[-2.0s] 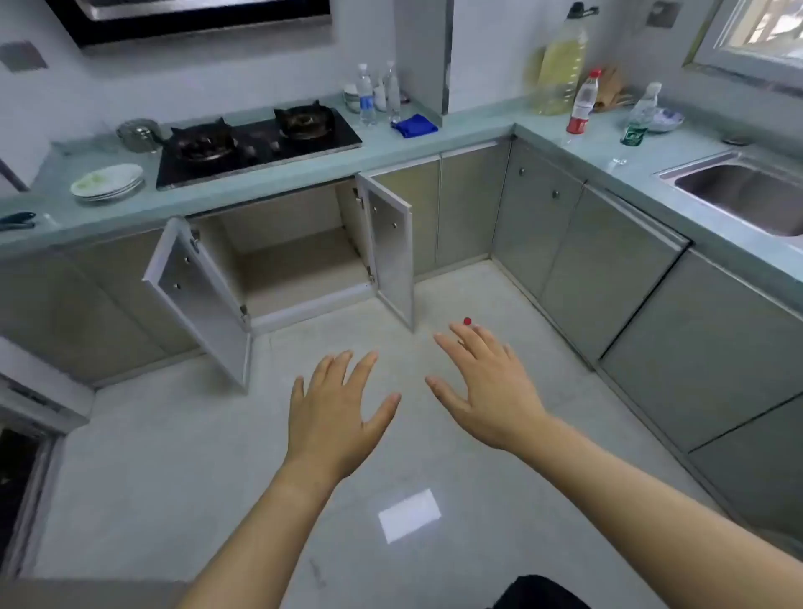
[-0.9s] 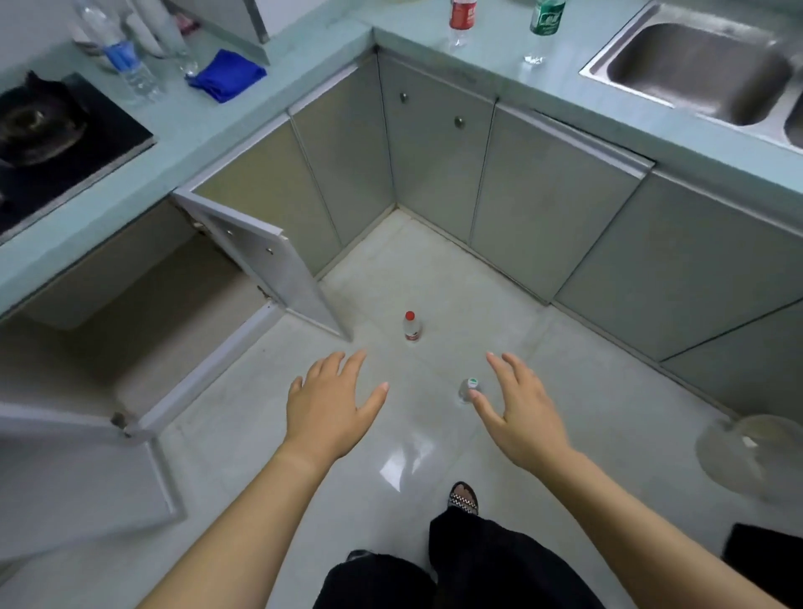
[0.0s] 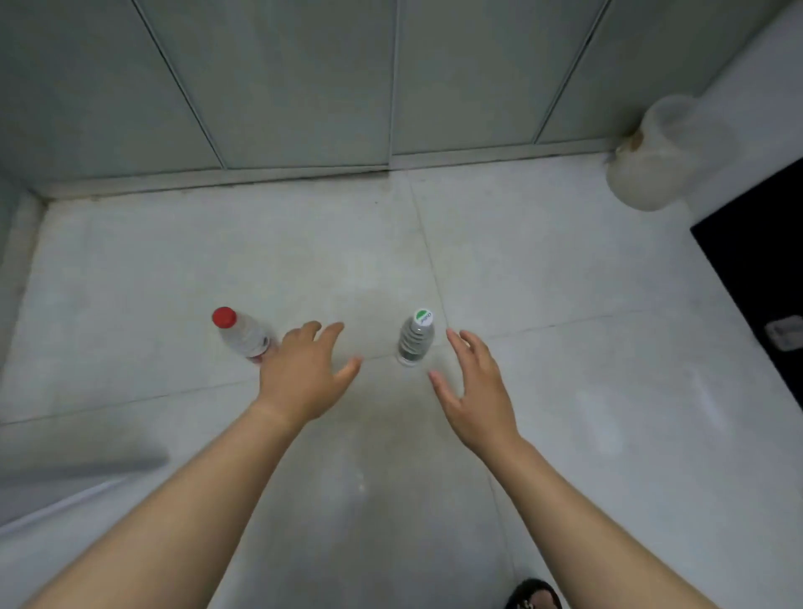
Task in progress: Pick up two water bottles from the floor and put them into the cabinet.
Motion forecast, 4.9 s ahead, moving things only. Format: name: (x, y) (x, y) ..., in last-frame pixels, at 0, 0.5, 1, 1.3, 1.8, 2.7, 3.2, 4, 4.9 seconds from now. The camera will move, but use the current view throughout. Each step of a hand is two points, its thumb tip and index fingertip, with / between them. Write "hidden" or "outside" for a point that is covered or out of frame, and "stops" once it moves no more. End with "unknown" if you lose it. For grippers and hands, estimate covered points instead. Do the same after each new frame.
red-capped water bottle: (246, 335) (246, 335) (246, 335) (246, 335) (247, 330) (276, 411) outside hidden hidden
green-label water bottle: (415, 338) (415, 338) (407, 330) (372, 381) (331, 380) (377, 405) outside hidden hidden
left hand: (358, 354)/(340, 319) (371, 377)/(362, 353) (367, 383)/(359, 355) (310, 399)/(300, 372) (250, 340)/(227, 311) (284, 393)/(252, 374) outside unknown
right hand: (430, 368)/(449, 328) (406, 355)/(436, 325) (392, 342)/(426, 312) (363, 379)/(387, 345) (323, 375)/(338, 338) (361, 388)/(383, 352) (385, 593)/(442, 352) unknown

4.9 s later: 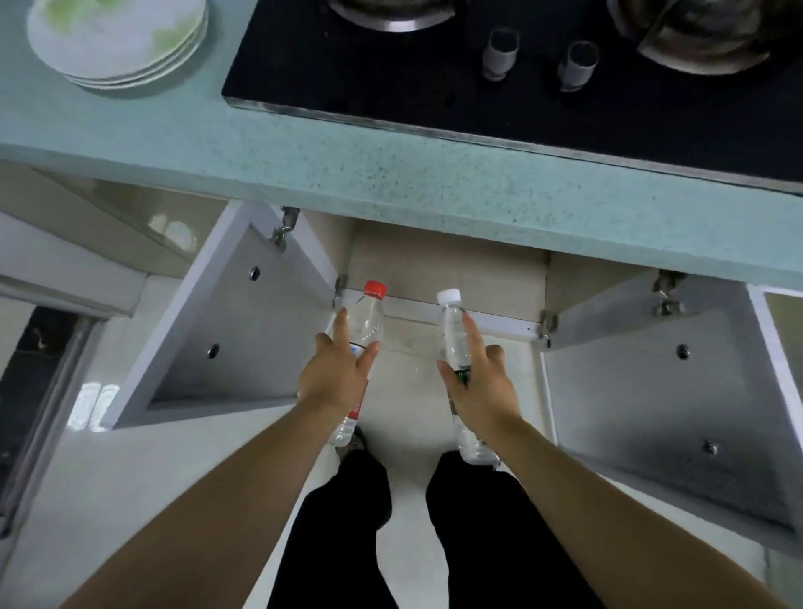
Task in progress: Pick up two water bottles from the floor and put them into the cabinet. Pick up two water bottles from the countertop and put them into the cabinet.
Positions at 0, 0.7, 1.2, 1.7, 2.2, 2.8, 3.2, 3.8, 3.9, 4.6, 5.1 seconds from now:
red-capped water bottle: (359, 354) (377, 294) (379, 249) (370, 240) stops
green-label water bottle: (463, 374) (426, 312) (422, 290) (425, 283) (408, 256) (398, 248) stops
left hand: (374, 340)/(341, 307) (388, 288)/(373, 269) (386, 246)/(369, 230) (376, 244)/(357, 228) (381, 286)/(370, 268) (380, 290)/(371, 273) (380, 291)/(372, 273) (410, 317)/(397, 281) (423, 328)/(409, 285) outside/(664, 539) outside
right hand: (442, 358)/(468, 307) (417, 303)/(430, 280) (415, 282)/(429, 262) (418, 278)/(431, 259) (399, 261)/(412, 238) (389, 258)/(405, 239) (403, 276)/(419, 260) (447, 322)/(473, 296) (461, 336)/(491, 306) outside outside

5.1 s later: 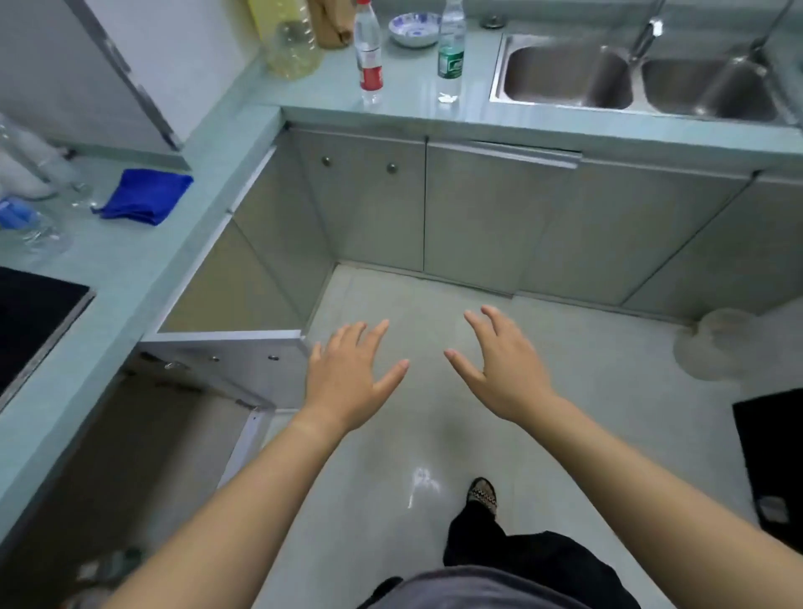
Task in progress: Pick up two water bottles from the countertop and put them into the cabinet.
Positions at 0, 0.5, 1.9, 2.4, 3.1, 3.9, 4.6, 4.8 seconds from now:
red-capped water bottle: (368, 54) (368, 54) (364, 54) (375, 53) (388, 131) (444, 418) outside outside
green-label water bottle: (450, 54) (450, 54) (430, 45) (430, 42) (430, 91) (406, 319) (185, 520) (126, 545)
left hand: (404, 361)/(383, 319) (455, 173)/(432, 159) (372, 33)/(349, 26) (382, 20)/(364, 22) (384, 90)/(361, 100) (408, 397)/(388, 449) outside outside
right hand: (448, 348)/(469, 309) (489, 166)/(503, 144) (419, 31)/outside (417, 22)/outside (412, 63)/(403, 45) (393, 329)/(346, 320) (144, 559)/(81, 558) (83, 585)/(27, 582)

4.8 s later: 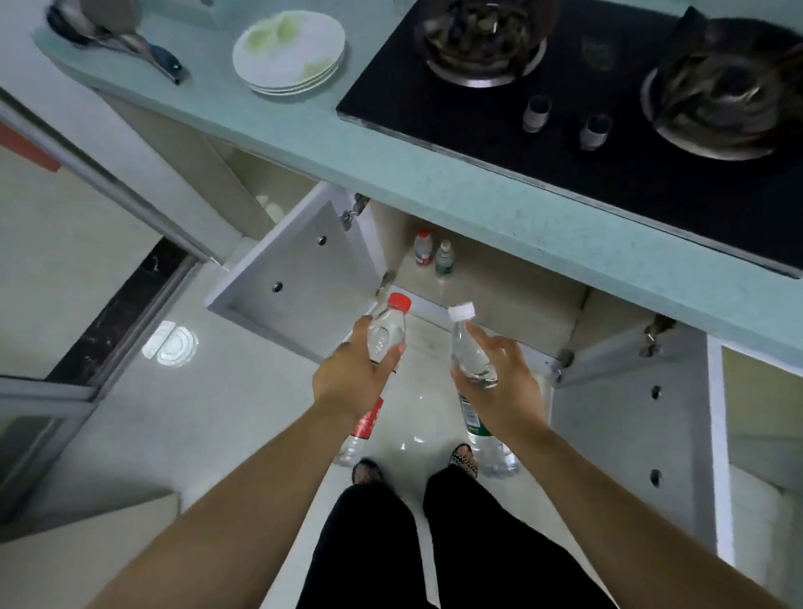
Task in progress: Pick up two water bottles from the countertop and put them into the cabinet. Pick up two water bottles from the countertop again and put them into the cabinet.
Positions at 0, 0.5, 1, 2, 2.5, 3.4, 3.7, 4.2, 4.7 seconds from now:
red-capped water bottle: (375, 377) (398, 307) (421, 290) (421, 271) (424, 262) stops
green-label water bottle: (479, 389) (453, 323) (464, 311) (467, 286) stops
left hand: (399, 339)/(370, 314) (419, 288)/(409, 270) (435, 282)/(430, 267) (427, 281)/(417, 259) (424, 285)/(419, 259) (492, 312)/(528, 265) (610, 503)/(663, 426) outside outside
right hand: (456, 368)/(469, 321) (444, 310)/(465, 282) (457, 304)/(472, 287) (456, 290)/(476, 277) (456, 298)/(479, 287) (537, 359)/(606, 367) (652, 580)/(750, 608) outside unknown

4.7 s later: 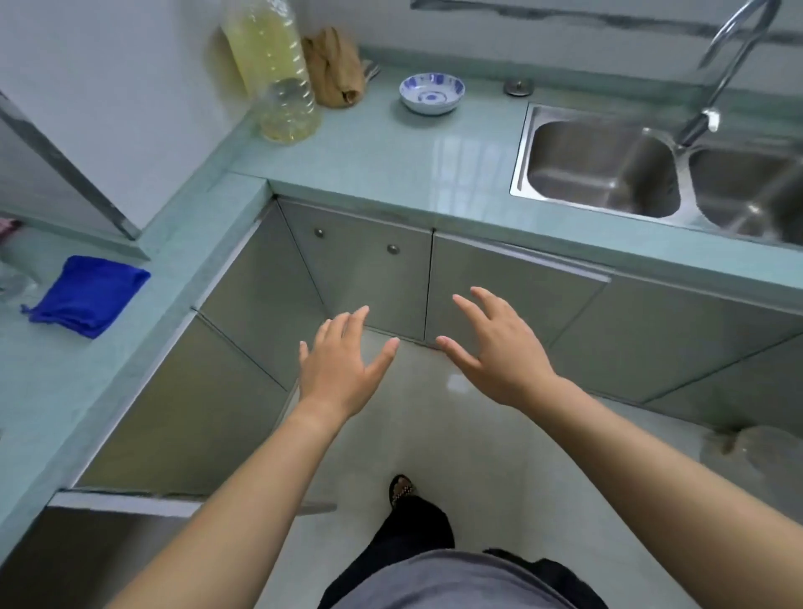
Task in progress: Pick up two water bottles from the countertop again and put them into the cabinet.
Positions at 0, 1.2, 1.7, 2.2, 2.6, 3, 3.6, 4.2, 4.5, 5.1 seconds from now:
blue-label water bottle: outside outside outside outside outside (64, 349) (202, 522) outside outside outside
clear unlabeled water bottle: outside outside outside outside outside (96, 266) (185, 402) outside outside outside
left hand: (393, 339)/(365, 307) (20, 285)/outside outside outside outside (29, 313)/outside (145, 496)/(79, 579) outside outside outside
right hand: (439, 337)/(457, 293) (62, 227)/(40, 206) outside outside outside (52, 263)/(18, 236) (139, 428)/(74, 417) outside outside outside

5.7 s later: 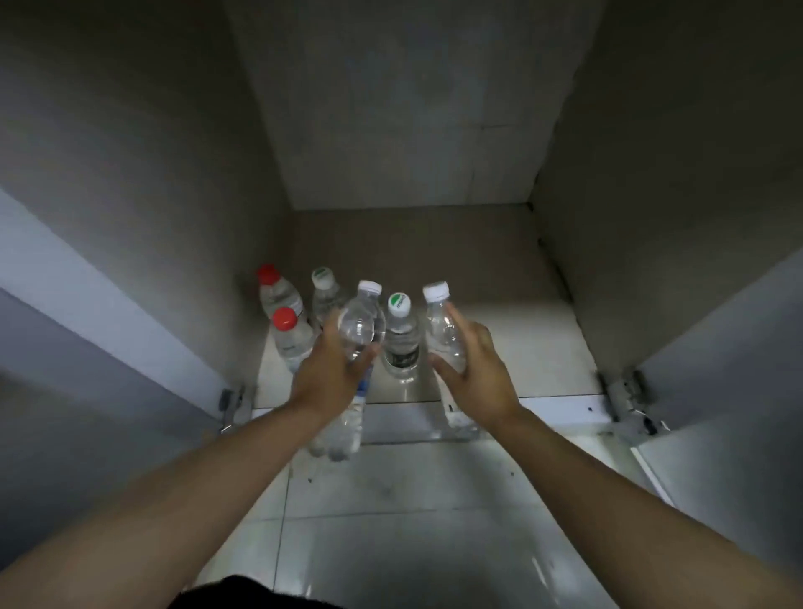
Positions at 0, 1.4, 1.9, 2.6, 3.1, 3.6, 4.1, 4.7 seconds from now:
red-capped water bottle: (279, 295) (279, 295) (279, 295) (279, 295) (279, 295) (283, 305) (292, 310) (292, 310)
red-capped water bottle: (294, 340) (294, 340) (303, 354) (275, 342) stops
green-label water bottle: (400, 337) (396, 339) (383, 307) (373, 311) (363, 285) (363, 285) (363, 285) (372, 310)
blue-label water bottle: (353, 368) (349, 348) (349, 348) (349, 348) (348, 349) (342, 345) stops
clear unlabeled water bottle: (448, 359) (427, 333) stops
left hand: (380, 340)/(349, 301) (291, 297)/(285, 273) (294, 321)/(295, 306) (260, 316)/(267, 294) (272, 281)/(264, 254) (274, 277)/(268, 258) (282, 278)/(273, 260) (327, 288)/(326, 266)
right hand: (431, 353)/(449, 299) (390, 312)/(395, 294) (373, 278)/(373, 257) (364, 288)/(363, 263) (336, 326)/(339, 302) (327, 317)/(327, 296) (335, 307)/(343, 276) (367, 286)/(365, 264)

